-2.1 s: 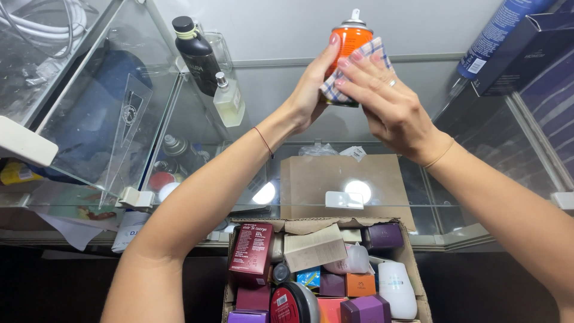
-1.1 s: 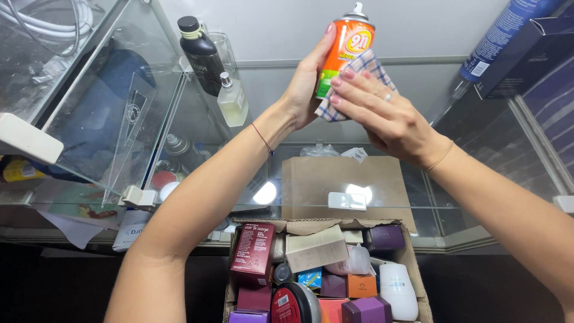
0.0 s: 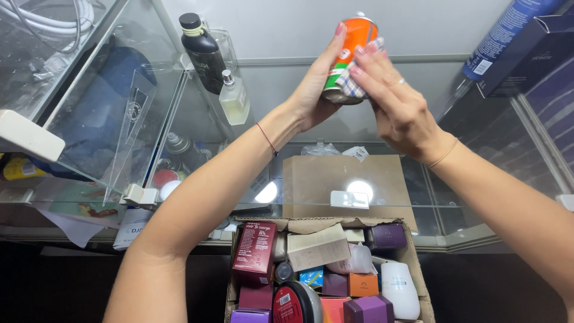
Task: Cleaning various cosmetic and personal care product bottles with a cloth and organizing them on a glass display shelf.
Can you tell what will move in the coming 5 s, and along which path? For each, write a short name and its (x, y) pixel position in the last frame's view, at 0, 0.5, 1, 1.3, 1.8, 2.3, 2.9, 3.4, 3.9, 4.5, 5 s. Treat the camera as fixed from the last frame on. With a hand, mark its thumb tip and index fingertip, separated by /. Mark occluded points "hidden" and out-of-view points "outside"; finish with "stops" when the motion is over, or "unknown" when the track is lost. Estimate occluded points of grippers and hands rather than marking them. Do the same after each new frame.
orange and green spray can: (352, 58) (362, 63) (377, 65) (387, 78) (378, 55) (353, 49) (407, 100) (531, 90) (537, 84) stops
checkered cloth: (359, 74) (367, 67) (407, 43) (394, 99) (398, 82) (400, 73) (428, 150) (523, 129) (524, 109) (438, 111) (362, 69)
left hand: (344, 25)/(383, 48) (347, 37)/(383, 55) (387, 79)/(383, 46) (397, 106)/(395, 48) (389, 82)/(374, 25) (371, 61)/(349, 18) (395, 132)/(394, 75) (384, 121)/(383, 79) (377, 118)/(377, 109) (338, 60)/(334, 57) (331, 55)/(327, 48)
right hand: (371, 87)/(353, 72) (381, 83)/(359, 67) (405, 58)/(386, 47) (387, 75)/(378, 68) (401, 61)/(388, 61) (418, 75)/(400, 64) (389, 106)/(415, 77) (516, 86)/outside (494, 86)/outside (432, 133)/(425, 120) (341, 82)/(328, 62)

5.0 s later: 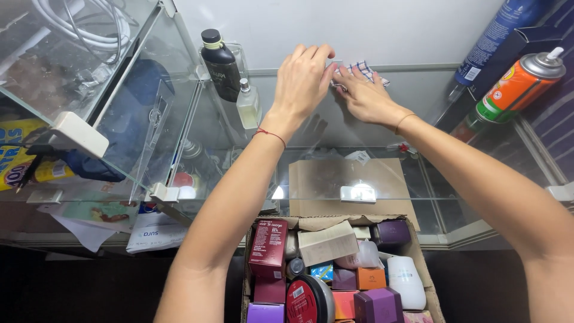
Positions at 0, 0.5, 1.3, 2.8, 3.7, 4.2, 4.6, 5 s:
checkered cloth: (361, 77) (380, 177) (457, 166) (422, 150) (374, 74) (352, 72) (354, 77) (343, 88)
frosted glass perfume bottle: (248, 107) (248, 107) (248, 107) (248, 107) (319, 86) (341, 89) (340, 74) (330, 63)
left hand: (333, 65)/(329, 59) (334, 63)/(328, 58) (332, 64)/(326, 58) (305, 45)/(302, 35) (329, 84)/(313, 70) (341, 69)/(343, 68) (330, 51)/(340, 63) (310, 39)/(346, 50)
right hand: (342, 89)/(329, 72) (386, 209)/(358, 182) (480, 136)/(451, 136) (385, 196)/(395, 140) (395, 81)/(369, 60) (379, 99)/(338, 71) (371, 93)/(333, 83) (355, 106)/(326, 97)

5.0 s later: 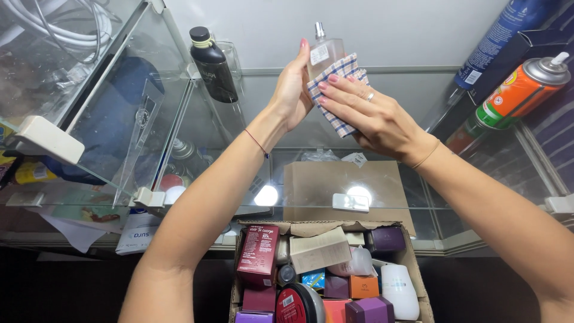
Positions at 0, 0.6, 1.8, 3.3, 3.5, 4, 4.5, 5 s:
checkered cloth: (339, 92) (344, 84) (350, 77) (391, 84) (391, 83) (348, 82) (366, 74) (361, 76)
frosted glass perfume bottle: (326, 65) (336, 84) (339, 77) (345, 85) (349, 90) (336, 75) (351, 87) (350, 56)
left hand: (305, 39)/(343, 51) (322, 47)/(352, 76) (331, 43)/(361, 65) (343, 53)/(359, 99) (348, 58)/(363, 99) (326, 51)/(364, 64) (347, 60)/(368, 98) (339, 64)/(342, 47)
right hand: (351, 110)/(321, 100) (354, 111)/(328, 91) (365, 96)/(333, 74) (382, 77)/(377, 69) (377, 82)/(385, 68) (360, 98)/(335, 80) (377, 86)/(362, 58) (358, 100)/(331, 79)

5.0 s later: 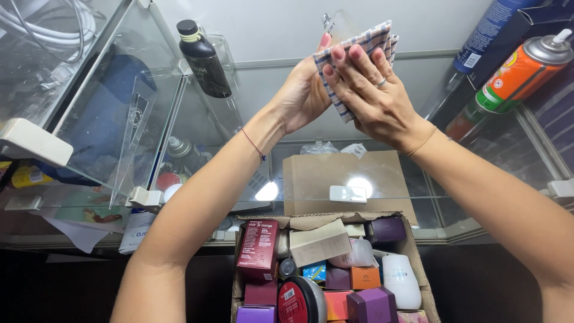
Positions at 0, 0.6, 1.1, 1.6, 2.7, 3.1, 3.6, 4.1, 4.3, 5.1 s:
checkered cloth: (354, 65) (350, 100) (360, 94) (380, 99) (514, 143) (512, 133) (512, 131) (461, 111) (436, 101) (354, 59)
frosted glass perfume bottle: (343, 43) (332, 41) (342, 74) (366, 92) (519, 113) (519, 107) (523, 107) (529, 106) stops
black bottle with flip cap: (205, 62) (205, 62) (205, 62) (205, 62) (205, 62) (205, 62) (205, 62) (205, 62) (205, 62) (246, 47)
left hand: (332, 52)/(335, 35) (318, 36)/(332, 33) (350, 77)/(327, 80) (369, 95)/(350, 91) (363, 98)/(353, 98) (363, 99)/(353, 98) (363, 99)/(352, 99) (342, 65)/(327, 58) (283, 29)/(258, 2) (254, 40)/(227, 10)
right hand: (352, 89)/(324, 69) (338, 118)/(327, 112) (335, 93)/(358, 57) (358, 105)/(372, 68) (489, 122)/(554, 94) (484, 120)/(556, 86) (485, 117)/outside unknown

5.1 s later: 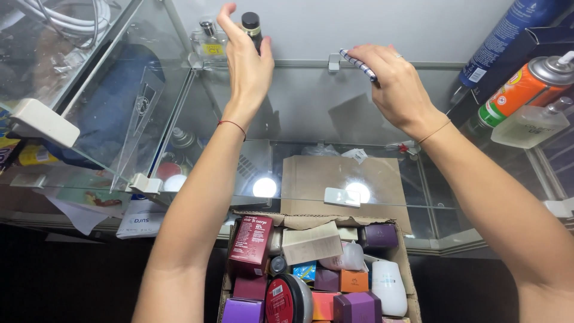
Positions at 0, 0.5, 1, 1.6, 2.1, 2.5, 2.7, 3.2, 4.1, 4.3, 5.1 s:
checkered cloth: (359, 66) (356, 71) (373, 90) (380, 83) (393, 73) (374, 66) (373, 63) (384, 70) (401, 54) (388, 62) (399, 61)
black bottle with flip cap: (253, 47) (301, 63) (340, 75) (337, 65) (322, 58) (335, 72) (334, 75) (336, 74) (334, 59) (344, 75) (345, 108)
left hand: (262, 41)/(237, 9) (315, 52)/(300, 32) (348, 96)/(341, 76) (327, 76)/(333, 56) (329, 73)/(325, 59) (347, 96)/(340, 82) (343, 98)/(343, 78) (331, 85)/(338, 68) (343, 82)/(334, 62) (352, 99)/(350, 73) (359, 126)/(360, 114)
right hand: (390, 81)/(350, 56) (381, 81)/(347, 60) (344, 74)/(358, 44) (346, 72)/(371, 49) (366, 63)/(395, 33) (378, 57)/(363, 50) (385, 69)/(354, 64) (368, 62)/(368, 66) (399, 41)/(393, 38) (390, 52)/(380, 43) (394, 48)/(400, 48)

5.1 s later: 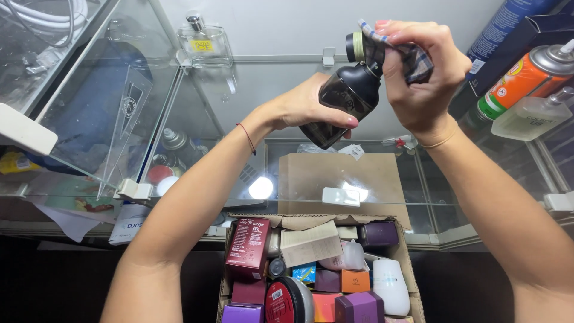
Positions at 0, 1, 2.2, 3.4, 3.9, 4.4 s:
checkered cloth: (397, 54) (407, 63) (414, 41) (372, 27) (380, 21) (401, 46)
black bottle with flip cap: (342, 105) (340, 114) (339, 79) (337, 70) (337, 74) (339, 82)
left hand: (357, 124)/(356, 110) (354, 135)/(352, 125) (356, 82)/(351, 76) (351, 70)/(351, 71) (357, 77)/(351, 69) (347, 95)/(342, 70)
right hand: (391, 41)/(398, 40) (410, 37)/(400, 29) (419, 41)/(417, 18) (381, 60)/(349, 55) (382, 58)/(355, 48) (354, 63)/(342, 59)

